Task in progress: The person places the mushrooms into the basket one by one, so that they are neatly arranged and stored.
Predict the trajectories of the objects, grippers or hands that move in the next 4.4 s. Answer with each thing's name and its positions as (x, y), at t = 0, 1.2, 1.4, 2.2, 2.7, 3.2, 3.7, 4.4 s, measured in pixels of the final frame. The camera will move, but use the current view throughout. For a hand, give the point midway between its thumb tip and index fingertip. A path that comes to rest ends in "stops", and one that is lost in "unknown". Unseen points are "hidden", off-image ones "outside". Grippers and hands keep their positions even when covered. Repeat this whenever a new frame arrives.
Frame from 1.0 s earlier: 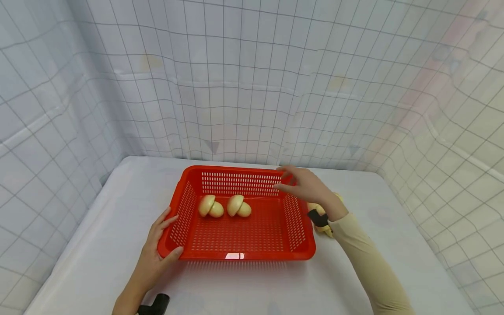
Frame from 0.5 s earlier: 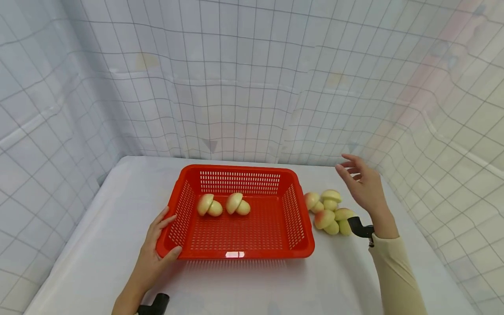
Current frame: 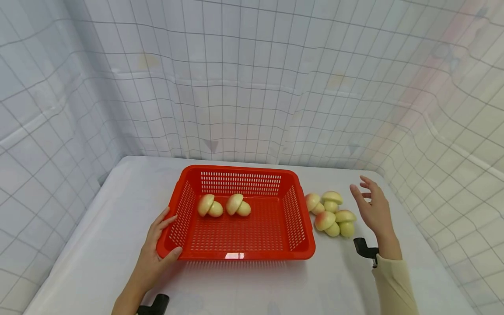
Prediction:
pale yellow toy mushroom: (346, 222) (346, 223) (346, 222) (346, 222) (346, 221) (348, 222) (349, 220) (353, 213)
right hand: (348, 182) (340, 212) (339, 212) (338, 214) (338, 214) (339, 215) (343, 213) (348, 206)

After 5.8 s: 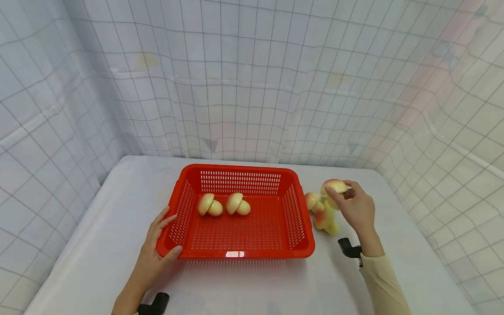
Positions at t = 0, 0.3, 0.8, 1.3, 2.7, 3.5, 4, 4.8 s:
pale yellow toy mushroom: (334, 192) (324, 191) (304, 185) (289, 178) (270, 186) (265, 196) (265, 198) (266, 200)
right hand: (327, 187) (316, 184) (294, 180) (278, 174) (256, 185) (250, 193) (250, 195) (251, 197)

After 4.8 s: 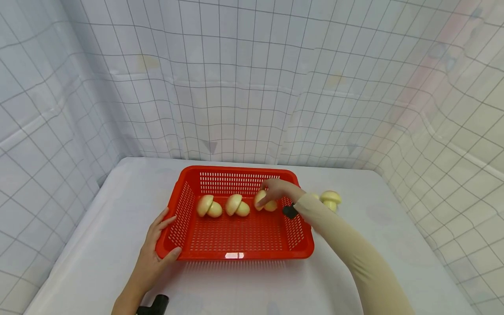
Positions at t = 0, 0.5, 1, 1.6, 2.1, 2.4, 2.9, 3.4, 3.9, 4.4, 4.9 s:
right hand: (250, 199) (252, 199) (254, 197) (287, 169) (328, 167) (335, 177) (329, 189) (327, 195) (326, 195) (324, 195) (320, 198)

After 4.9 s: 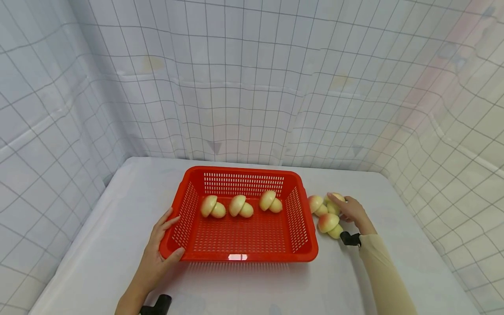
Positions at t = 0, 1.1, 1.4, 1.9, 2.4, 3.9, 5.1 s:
pale yellow toy mushroom: (335, 203) (337, 204) (338, 204) (342, 206) (345, 204) (335, 185) (305, 194)
right hand: (325, 201) (328, 201) (329, 201) (333, 201) (338, 197) (327, 180) (291, 189)

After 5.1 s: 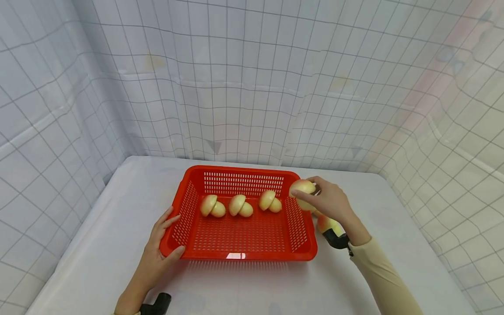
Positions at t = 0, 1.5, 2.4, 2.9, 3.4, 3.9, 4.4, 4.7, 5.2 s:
pale yellow toy mushroom: (304, 194) (271, 189) (236, 205) (223, 218) (219, 226) (216, 229) (213, 232) stops
right hand: (291, 189) (258, 188) (220, 206) (207, 219) (203, 227) (201, 230) (197, 232) stops

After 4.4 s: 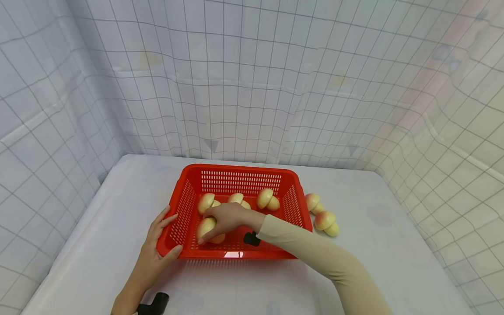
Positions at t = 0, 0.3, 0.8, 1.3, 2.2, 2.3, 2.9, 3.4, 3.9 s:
right hand: (195, 231) (193, 232) (193, 234) (192, 233) (216, 214) (225, 207) (281, 178) (302, 177) (304, 189)

